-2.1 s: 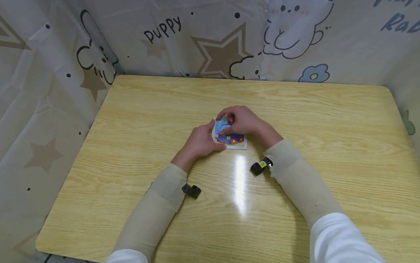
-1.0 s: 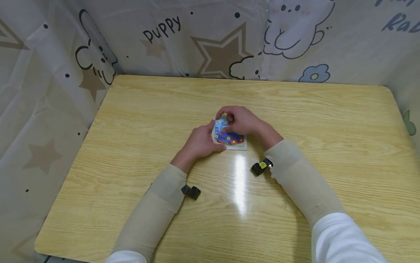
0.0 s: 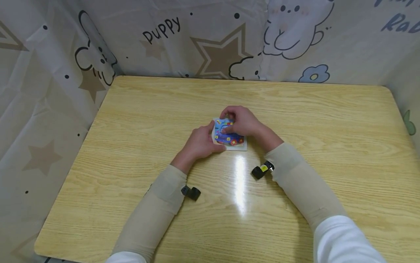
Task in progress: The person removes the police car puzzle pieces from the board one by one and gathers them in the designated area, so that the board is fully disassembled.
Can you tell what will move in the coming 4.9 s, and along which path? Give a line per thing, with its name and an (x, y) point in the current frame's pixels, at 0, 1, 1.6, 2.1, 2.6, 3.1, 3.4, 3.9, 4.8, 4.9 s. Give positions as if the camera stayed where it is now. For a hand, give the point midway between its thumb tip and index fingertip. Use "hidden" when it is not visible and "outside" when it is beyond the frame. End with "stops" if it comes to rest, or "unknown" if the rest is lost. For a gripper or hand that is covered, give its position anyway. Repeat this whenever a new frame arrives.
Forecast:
right hand: (221, 126) (225, 124) (223, 123) (223, 124) (222, 124) (225, 122) (228, 122) (227, 127) stops

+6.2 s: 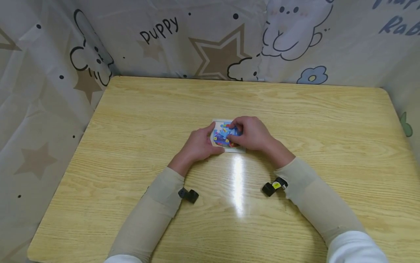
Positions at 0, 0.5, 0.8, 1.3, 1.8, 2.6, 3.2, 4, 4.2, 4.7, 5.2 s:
light blue corner puzzle piece with yellow mark: (226, 132) (238, 129) (251, 126) (259, 125) (259, 124) stops
right hand: (228, 133) (240, 129) (253, 127) (261, 125) (261, 123) (239, 126) (223, 128) stops

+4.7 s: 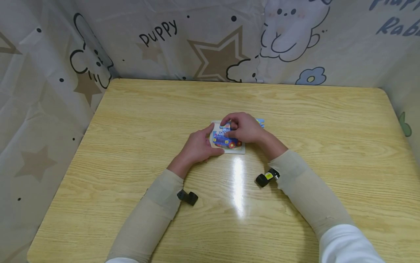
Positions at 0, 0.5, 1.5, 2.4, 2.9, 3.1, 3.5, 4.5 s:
puzzle piece with police siren lights: (227, 126) (227, 127) (229, 129) (234, 133) (255, 133) (262, 132) (272, 128) (275, 125)
right hand: (222, 130) (222, 131) (226, 130) (236, 135) (255, 134) (262, 133) (272, 129) (275, 126)

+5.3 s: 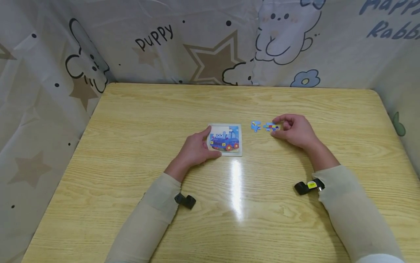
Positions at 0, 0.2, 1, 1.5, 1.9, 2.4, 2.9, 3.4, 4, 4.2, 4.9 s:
sky blue corner puzzle piece: (234, 131) (234, 131) (234, 131) (234, 131) (234, 131) (234, 130) (235, 130) (235, 130) (236, 132) (238, 133) (261, 131)
right hand: (269, 128) (266, 129) (242, 133) (234, 131) (234, 133) (233, 132) (234, 132) (235, 132) (236, 133) (238, 135) (260, 133)

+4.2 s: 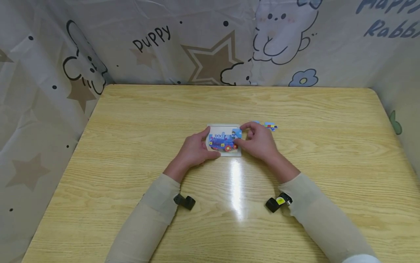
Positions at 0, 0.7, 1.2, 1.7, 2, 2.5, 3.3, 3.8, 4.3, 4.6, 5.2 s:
sky blue corner puzzle piece: (237, 133) (260, 131) (279, 125) (285, 125) stops
right hand: (237, 135) (259, 133) (277, 126) (283, 127) (284, 128) (283, 129) (263, 128) (231, 131) (217, 135) (217, 138) (217, 140)

